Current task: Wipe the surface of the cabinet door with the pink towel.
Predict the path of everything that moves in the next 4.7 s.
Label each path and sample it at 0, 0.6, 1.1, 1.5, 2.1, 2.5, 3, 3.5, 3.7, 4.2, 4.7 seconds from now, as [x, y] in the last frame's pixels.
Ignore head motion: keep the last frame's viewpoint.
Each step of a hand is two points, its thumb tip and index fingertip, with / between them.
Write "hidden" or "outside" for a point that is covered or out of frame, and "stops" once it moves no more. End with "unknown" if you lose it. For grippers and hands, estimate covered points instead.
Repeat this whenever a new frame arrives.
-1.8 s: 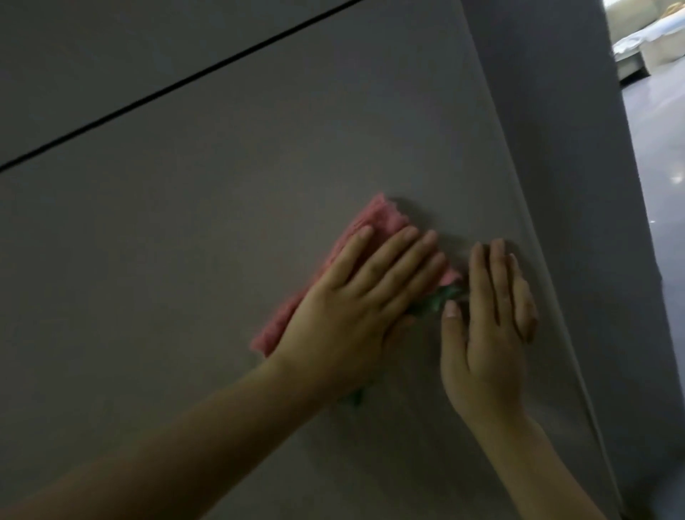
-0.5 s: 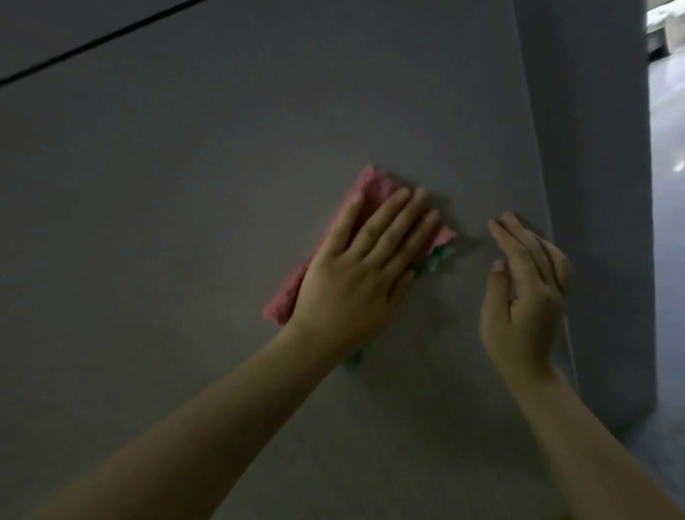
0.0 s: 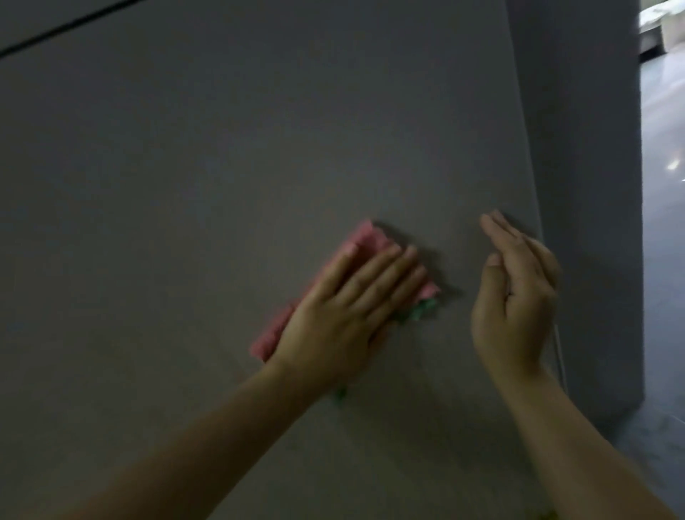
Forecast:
pink and green towel: [345, 306] [237, 285] [92, 289] outside outside outside outside outside [51, 515] outside [172, 444]
left hand: [388, 308]/[409, 258] [288, 281]/[286, 224] [137, 255]/[79, 189] outside outside outside outside outside [95, 475]/[15, 467] outside [210, 438]/[183, 390]
right hand: [502, 253]/[492, 216] [378, 290]/[372, 250] [240, 347]/[236, 295] [122, 406]/[119, 339] [49, 446]/[62, 366] [4, 493]/[31, 402] outside outside/[39, 468] [82, 500]/[70, 443] [137, 461]/[128, 402] [182, 446]/[172, 391]

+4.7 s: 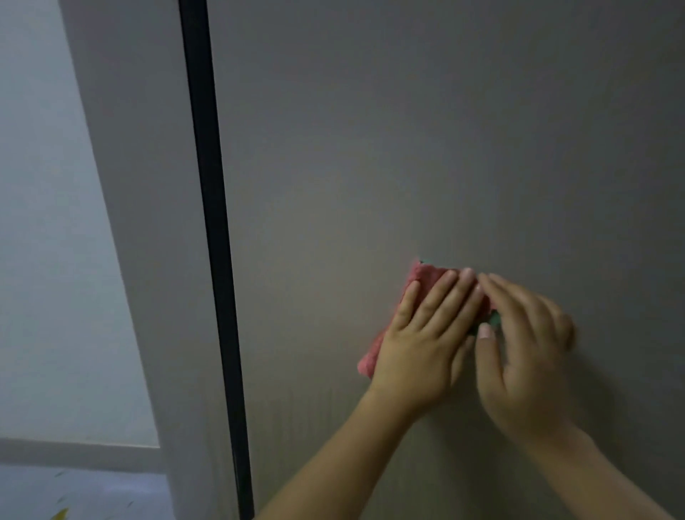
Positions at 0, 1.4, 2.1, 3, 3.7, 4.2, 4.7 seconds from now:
pink and green towel: [428, 316] [496, 346] outside outside outside [639, 388] [435, 366]
left hand: [464, 329]/[469, 281] [415, 301]/[391, 250] [463, 317]/[436, 259] [595, 329]/[572, 271] [581, 331]/[575, 277] [517, 341]/[504, 285] [346, 338]/[320, 288]
right hand: [493, 317]/[491, 274] [461, 341]/[475, 301] [681, 328]/outside [653, 372]/outside outside [585, 373]/[616, 338] [391, 362]/[393, 326]

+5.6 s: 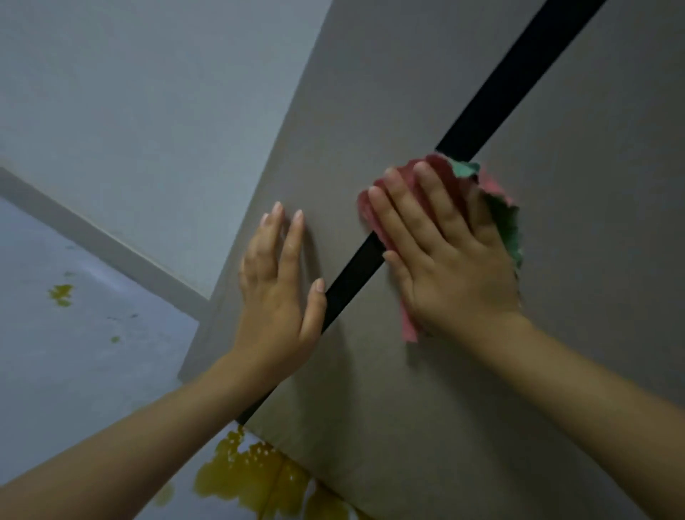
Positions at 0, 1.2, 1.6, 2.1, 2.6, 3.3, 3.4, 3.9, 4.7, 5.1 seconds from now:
pink and green towel: [441, 236] [321, 274] [303, 308] [285, 345] [261, 359] [245, 369] [243, 371] [300, 420] [310, 433] [330, 454]
left hand: [320, 274]/[296, 212] [237, 289]/[212, 248] [213, 311]/[194, 267] [192, 333]/[209, 308] [202, 313]/[212, 304] [206, 319]/[216, 306] [206, 318]/[216, 305] [206, 319]/[208, 312] [290, 358]/[240, 338] [303, 361]/[242, 337]
right hand: [394, 240]/[386, 179] [299, 292]/[263, 258] [285, 337]/[238, 306] [286, 375]/[236, 354] [258, 389]/[209, 377] [216, 400]/[183, 379] [208, 396]/[176, 374] [279, 450]/[246, 429] [287, 454]/[259, 432] [330, 483]/[316, 473]

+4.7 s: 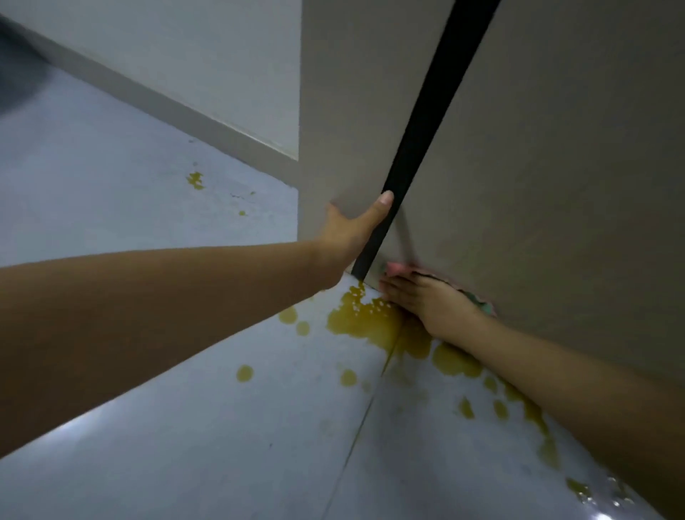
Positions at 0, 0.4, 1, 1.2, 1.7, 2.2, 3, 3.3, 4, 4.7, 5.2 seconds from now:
pink and green towel: [430, 287] [455, 311] [474, 289] [550, 282] [500, 232] [471, 223] [644, 163] outside outside [623, 329] [479, 273]
left hand: [395, 185]/[342, 190] [412, 190]/[343, 189] [399, 187]/[346, 196] [395, 183]/[347, 194] [409, 168]/[364, 187] [411, 154]/[373, 184] [444, 112]/[384, 157] [457, 104]/[389, 149] [453, 166]/[402, 193] [463, 186]/[390, 212] [440, 209]/[377, 224]
right hand: [408, 305]/[377, 286] [457, 334]/[441, 328] [482, 315]/[451, 294] [531, 290]/[495, 252] [483, 269]/[452, 208] [460, 247]/[421, 199] [568, 178]/[582, 92] [662, 5]/outside outside [580, 330]/[565, 286] [471, 287]/[431, 259]

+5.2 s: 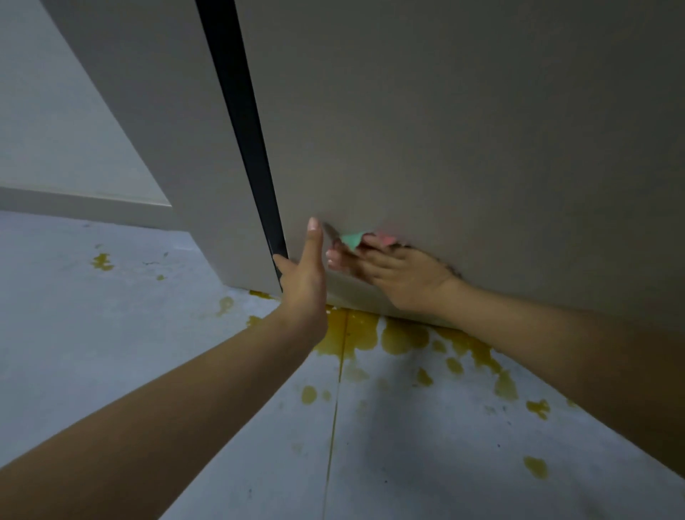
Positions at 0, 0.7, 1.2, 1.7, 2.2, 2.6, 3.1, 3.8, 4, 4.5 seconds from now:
pink and green towel: [383, 255] [402, 299] [543, 315] [483, 302] [539, 225] outside outside outside outside outside
left hand: [315, 215]/[279, 245] [315, 236]/[284, 259] [361, 230]/[325, 249] [413, 204]/[368, 219] [450, 186]/[393, 193] [460, 187]/[400, 126] [609, 140]/outside outside outside outside
right hand: [382, 270]/[340, 258] [389, 327]/[359, 314] [541, 338]/[488, 315] [472, 309]/[451, 284] [502, 225]/[508, 177] outside outside outside outside outside

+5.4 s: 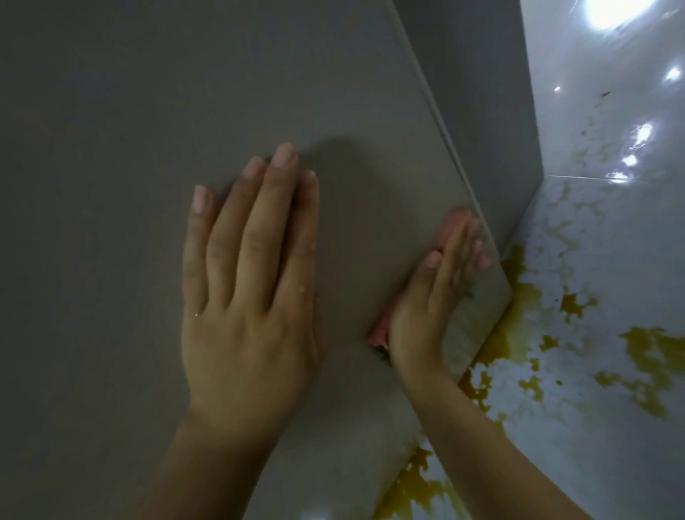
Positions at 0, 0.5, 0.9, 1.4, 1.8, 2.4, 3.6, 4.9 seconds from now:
pink and green towel: [430, 284] [424, 347] [449, 336] [438, 375] [419, 411] [387, 469] outside outside
left hand: [277, 244]/[281, 169] [324, 243]/[321, 181] [378, 287]/[392, 237] [385, 291]/[390, 243] [383, 294]/[387, 252] outside/[237, 469] outside outside
right hand: [436, 249]/[466, 218] [440, 320]/[461, 293] [480, 296]/[495, 276] [451, 329]/[483, 306] unknown

